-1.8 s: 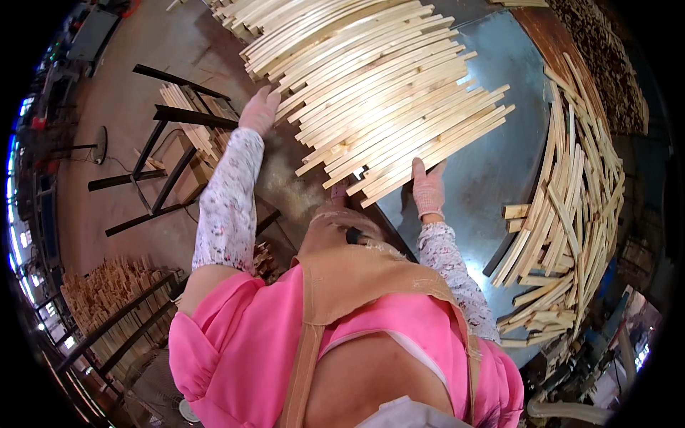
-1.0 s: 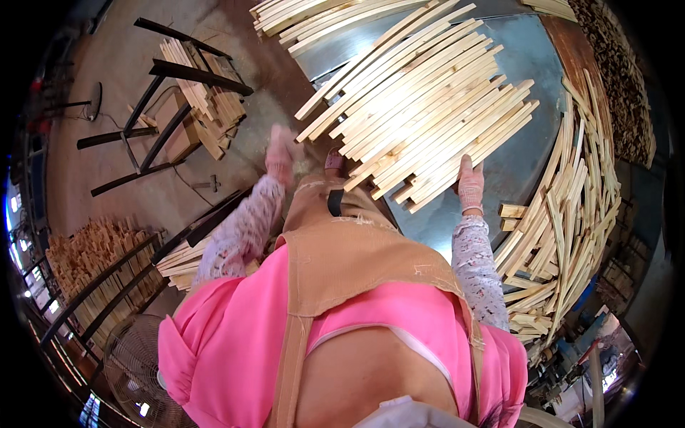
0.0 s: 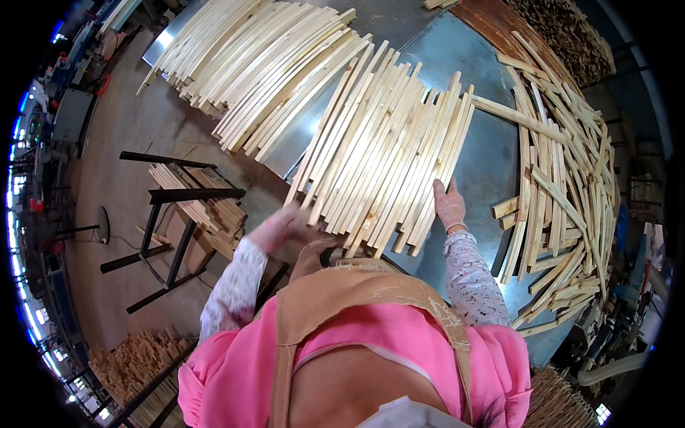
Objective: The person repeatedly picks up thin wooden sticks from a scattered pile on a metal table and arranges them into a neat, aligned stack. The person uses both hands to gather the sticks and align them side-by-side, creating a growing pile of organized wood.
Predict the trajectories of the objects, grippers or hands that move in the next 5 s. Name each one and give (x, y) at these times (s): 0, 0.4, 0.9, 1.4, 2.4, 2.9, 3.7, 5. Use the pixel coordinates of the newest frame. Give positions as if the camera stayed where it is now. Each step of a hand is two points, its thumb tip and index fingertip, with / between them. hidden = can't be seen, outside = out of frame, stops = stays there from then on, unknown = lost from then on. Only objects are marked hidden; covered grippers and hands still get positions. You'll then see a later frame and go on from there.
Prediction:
wide batch of pale wooden sticks: (387, 152) (392, 156) (389, 158) (391, 155) (436, 124) (370, 147) (372, 158) (375, 157)
thin wooden stick: (316, 134) (336, 85) (305, 98) hidden hidden hidden hidden hidden
left hand: (307, 207)/(320, 211) (289, 155)/(289, 135) (296, 151)/(288, 134) (359, 124)/(344, 105) (353, 68)/(359, 44) (293, 134)/(302, 118) (317, 153)/(308, 127) (270, 122)/(248, 90)
right hand: (436, 180)/(452, 175) (438, 182)/(453, 178) (440, 180)/(452, 177) (443, 155)/(460, 147) (478, 164)/(504, 150) (405, 210)/(419, 195) (355, 67)/(364, 64) (424, 200)/(427, 186)

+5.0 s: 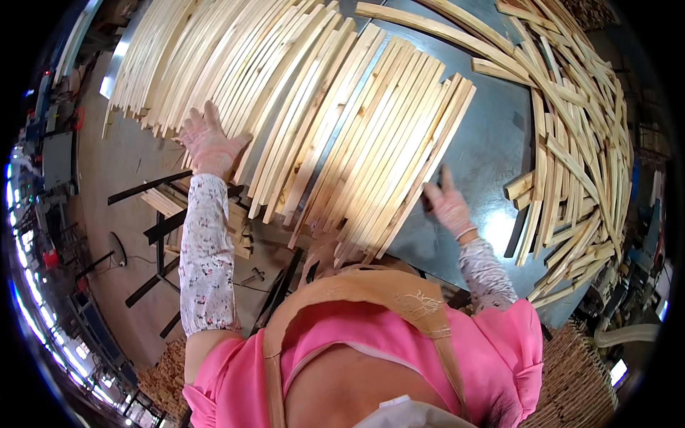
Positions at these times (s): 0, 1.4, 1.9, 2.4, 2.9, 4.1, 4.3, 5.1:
wide batch of pale wooden sticks: (369, 144) (354, 150) (354, 48) (354, 48) (354, 48) (352, 126) (364, 128) (367, 120)
small bundle of wooden sticks: hidden hidden (274, 116) (144, 240) (179, 234) (169, 219) stops
left hand: (241, 134)/(206, 105) (249, 135)/(217, 103) (238, 118)/(227, 91) (140, 263)/(126, 263) (179, 246)/(178, 249) (249, 202)/(251, 201) (279, 155)/(263, 135) (292, 118)/(275, 89)
right hand: (431, 188)/(433, 171) (313, 73)/(322, 69) (280, 95)/(307, 88) (131, 242)/(123, 217) (180, 241)/(180, 223) (432, 164)/(442, 161) (447, 150)/(462, 146) (443, 154)/(455, 136)

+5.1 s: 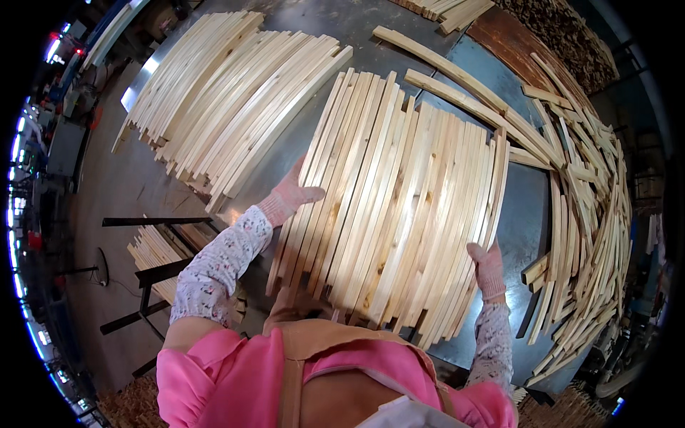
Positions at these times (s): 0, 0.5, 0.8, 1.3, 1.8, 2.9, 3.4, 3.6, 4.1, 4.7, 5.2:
wide batch of pale wooden sticks: (394, 203) (377, 188) (319, 129) (219, 93) (216, 92) (207, 95) (207, 95) (207, 95) (207, 95) (205, 105) (205, 106)
thick wooden stick: hidden hidden hidden hidden hidden (303, 115) (328, 140) (329, 142) (316, 123) (285, 117) (284, 121)
long pale wooden stick: hidden hidden hidden hidden (147, 83) (147, 83) (164, 72) (168, 68) (152, 76) (143, 69) (143, 69)
left hand: (324, 192)/(307, 157) (305, 179)/(291, 140) (226, 112)/(231, 79) (175, 66)/(181, 52) (180, 66)/(185, 62) (168, 71)/(171, 75) (170, 87)/(172, 88) (170, 86)/(171, 87) (165, 87)/(163, 81) (174, 76)/(173, 69) (183, 128)/(189, 95)
right hand: (471, 244)/(480, 224) (467, 246)/(478, 225) (426, 176)/(438, 156) (264, 116)/(293, 109) (256, 106)/(302, 110) (287, 138)/(320, 131) (322, 166)/(355, 162) (314, 162)/(339, 160) (298, 149)/(323, 151) (246, 132)/(259, 146) (267, 151)/(275, 157)

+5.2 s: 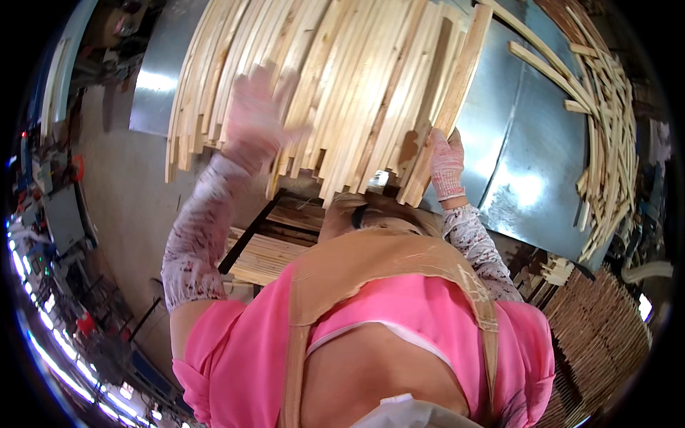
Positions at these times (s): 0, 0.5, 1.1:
wide batch of pale wooden sticks: (321, 86) (360, 79) (354, 71)
thick wooden stick: (452, 102) (482, 118) (414, 81)
left hand: (300, 121)/(281, 75) (365, 131)/(334, 86) (397, 163)/(373, 145)
right hand: (437, 129)/(433, 130) (466, 142)/(465, 137) (403, 101)/(404, 84)

